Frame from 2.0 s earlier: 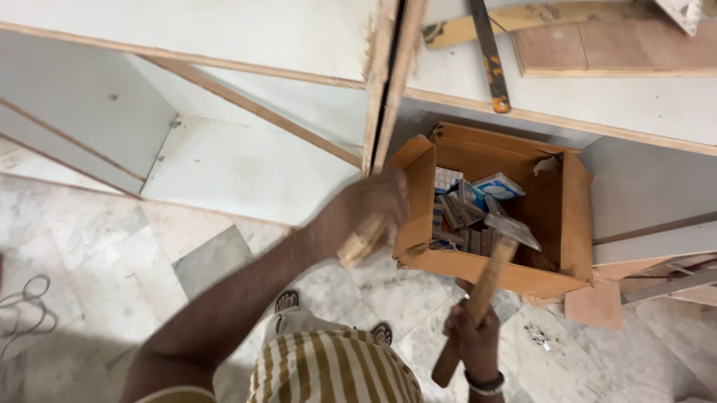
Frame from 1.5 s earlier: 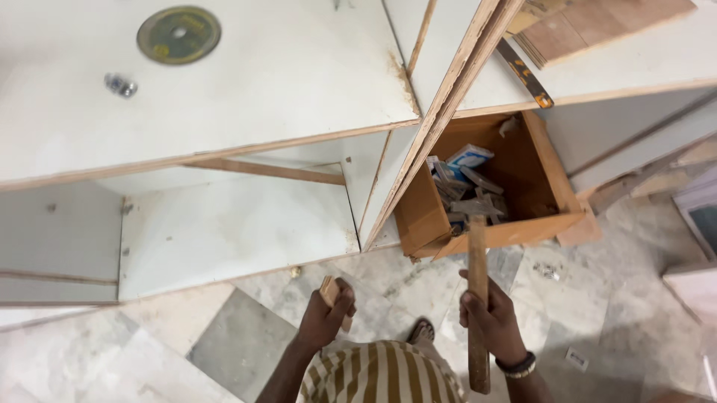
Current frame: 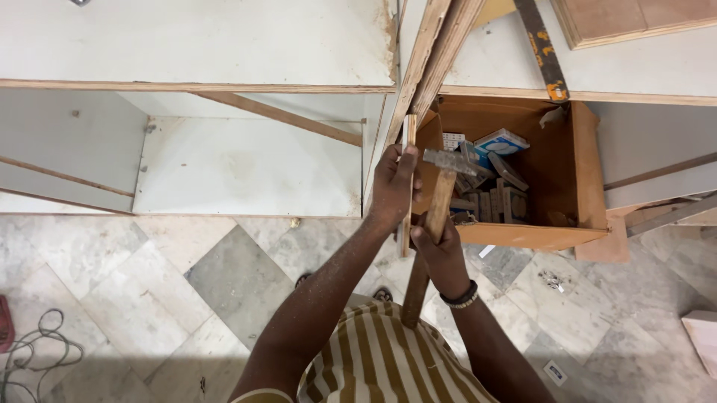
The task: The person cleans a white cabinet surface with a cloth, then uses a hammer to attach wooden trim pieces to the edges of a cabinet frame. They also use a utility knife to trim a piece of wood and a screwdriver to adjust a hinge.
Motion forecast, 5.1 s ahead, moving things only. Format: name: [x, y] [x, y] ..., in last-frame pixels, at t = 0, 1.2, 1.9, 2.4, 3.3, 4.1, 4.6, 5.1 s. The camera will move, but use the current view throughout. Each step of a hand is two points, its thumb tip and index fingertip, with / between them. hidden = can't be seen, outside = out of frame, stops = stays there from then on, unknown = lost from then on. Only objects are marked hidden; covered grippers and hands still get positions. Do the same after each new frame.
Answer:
wooden-handled hammer: [434, 229] [432, 240] [444, 216] [455, 228] [477, 232] [411, 343] [377, 367] [371, 365]
short white-faced plywood strip: [408, 185] [416, 185] [423, 161] [427, 180] [427, 185] [423, 183] [430, 201] [420, 182]
left hand: [412, 148]/[418, 161] [416, 140]/[420, 155] [418, 145]/[426, 174] [421, 164]/[432, 185] [427, 161]/[430, 186] [424, 155]/[430, 176] [428, 167]/[430, 174] [316, 194]/[319, 199]
right hand: [415, 229]/[419, 227] [427, 225]/[419, 220] [427, 221]/[429, 210] [434, 228]/[435, 223] [466, 235]/[460, 230] [422, 353]/[426, 339] [374, 361]/[388, 357] [385, 362]/[387, 349]

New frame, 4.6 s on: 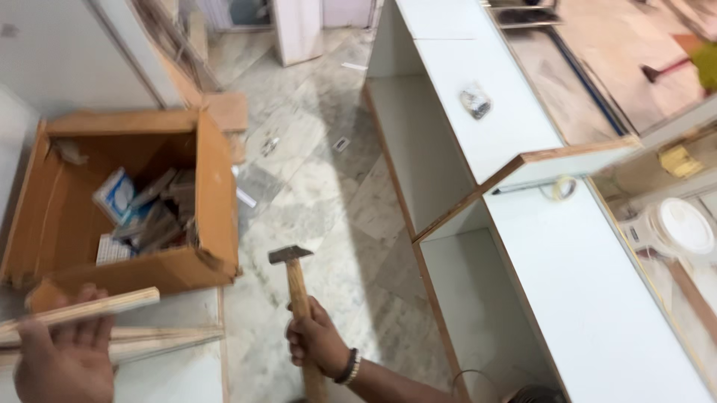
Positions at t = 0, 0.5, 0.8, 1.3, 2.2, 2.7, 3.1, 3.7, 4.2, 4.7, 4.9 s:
wooden-handled hammer: [303, 319] [298, 327] [346, 330] [313, 368] [276, 367] [353, 390] [346, 372] [358, 315] [322, 321] [192, 231] [57, 319]
short white-faced plywood strip: [73, 315] [35, 336] [35, 336] [35, 336] [35, 336] [20, 338] [24, 323] outside outside outside outside
left hand: [22, 327]/[60, 311] outside outside outside outside [36, 317]/[68, 326] [47, 296]/[63, 312] outside outside outside outside
right hand: [296, 324]/[292, 309] [292, 314]/[282, 314] [341, 328]/[329, 331] [303, 351]/[291, 353] [272, 369]/[257, 374] [351, 390]/[339, 394] [340, 372]/[332, 377] [352, 317]/[346, 319] [323, 322]/[312, 332] [199, 233]/[188, 247] [84, 336]/[60, 317]

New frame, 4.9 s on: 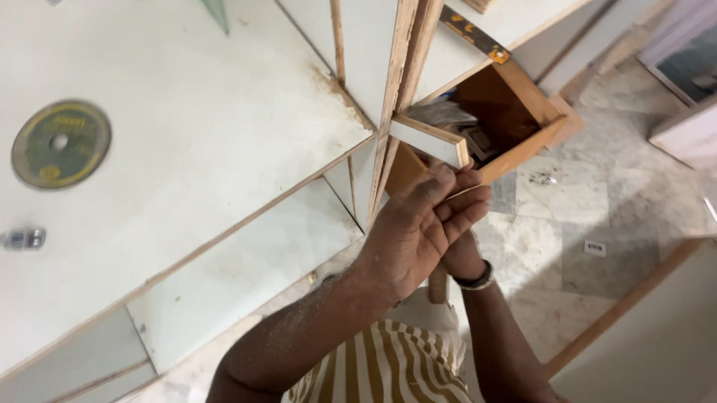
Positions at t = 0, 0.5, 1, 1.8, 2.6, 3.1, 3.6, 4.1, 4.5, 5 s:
wooden-handled hammer: [439, 196] [443, 196] [455, 203] [448, 210] [471, 185] [447, 198] [470, 185] [483, 172] [498, 162] [457, 188]
short white-faced plywood strip: [429, 140] [438, 145] [439, 152] [432, 139] [418, 149] [420, 153] [414, 148] [412, 147] [412, 150] [417, 152]
left hand: [436, 181]/[461, 175] [461, 154]/[428, 124] [479, 171]/[445, 136] [446, 160]/[418, 129] [430, 177]/[433, 159] [413, 174]/[457, 170] [413, 168]/[445, 171] [407, 170]/[442, 169] [378, 180]/[445, 167] [374, 186]/[445, 166]
right hand: [436, 221]/[438, 195] [444, 213]/[438, 219] [455, 208]/[443, 220] [445, 217]/[431, 227] [469, 200]/[454, 211] [443, 198]/[436, 216] [474, 189]/[469, 212] [485, 182]/[472, 197] [499, 173]/[486, 191] [456, 194]/[445, 205]

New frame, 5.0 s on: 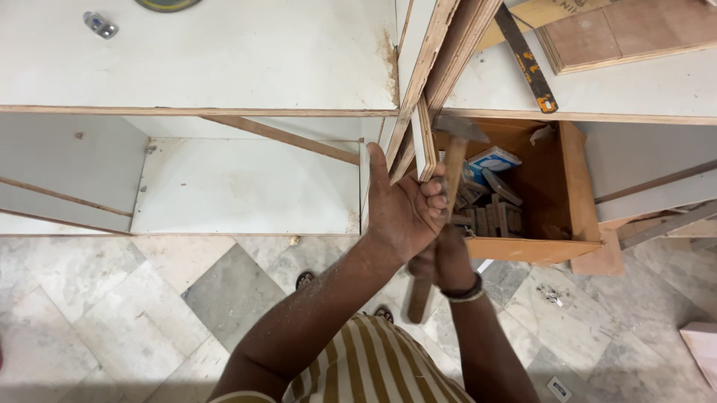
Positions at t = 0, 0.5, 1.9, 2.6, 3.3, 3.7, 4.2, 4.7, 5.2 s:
wooden-handled hammer: [447, 207] [475, 216] [499, 293] [478, 320] [529, 270] [479, 249] [411, 262] [426, 253] [444, 243]
short white-faced plywood strip: [422, 138] [420, 138] [403, 153] [371, 311] [398, 268] [400, 248] [380, 229] [362, 212] [347, 197]
left hand: [368, 142]/[436, 160] [392, 138]/[437, 159] [382, 167]/[402, 187] [394, 293]/[394, 283] [425, 282]/[427, 284] [401, 250]/[401, 244] [343, 197]/[342, 192] [350, 215]/[346, 213] [356, 208]/[353, 209]
right hand: [443, 211]/[428, 216] [475, 217]/[458, 232] [496, 293]/[478, 303] [468, 319]/[461, 323] [530, 291]/[518, 287] [479, 260]/[472, 262] [418, 284]/[413, 284] [418, 271]/[417, 272] [447, 261]/[449, 264]

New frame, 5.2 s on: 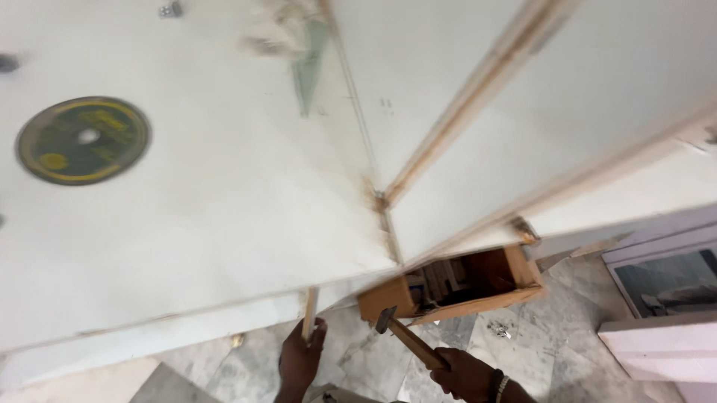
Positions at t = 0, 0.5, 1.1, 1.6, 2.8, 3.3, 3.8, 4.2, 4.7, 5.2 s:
wooden-handled hammer: [423, 349] outside outside [716, 348] outside outside [681, 210] [652, 303] outside outside
short white-faced plywood strip: [309, 315] [483, 375] outside outside outside outside outside outside outside outside
left hand: [323, 327]/[318, 325] [488, 402]/[484, 402] outside outside/[701, 113] outside outside outside outside outside outside
right hand: [432, 372]/[432, 371] outside outside [715, 354]/[694, 346] outside outside/[710, 212] [656, 269]/[649, 277] [663, 315]/[654, 321] outside outside

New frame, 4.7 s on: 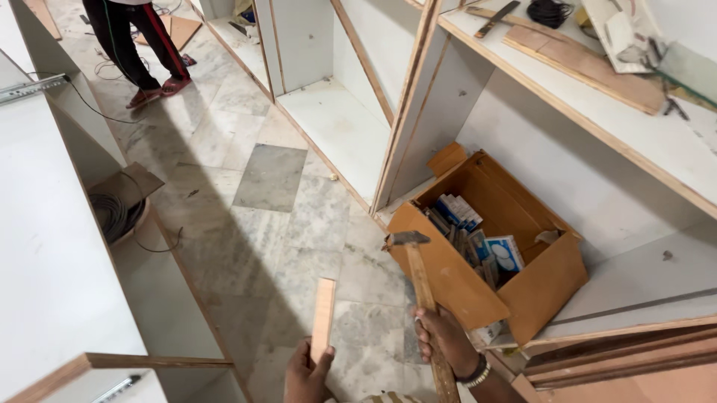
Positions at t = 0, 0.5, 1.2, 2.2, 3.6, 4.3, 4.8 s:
wooden-handled hammer: [428, 313] [323, 226] [267, 100] outside outside outside outside
short white-faced plywood strip: [323, 325] [283, 266] [221, 147] [182, 14] outside outside outside
left hand: [330, 345]/[326, 342] [284, 284]/[280, 277] [215, 152]/[228, 153] [179, 16]/[186, 19] outside outside outside
right hand: [421, 309]/[415, 317] [315, 228]/[315, 237] [259, 100]/[262, 110] outside outside outside outside

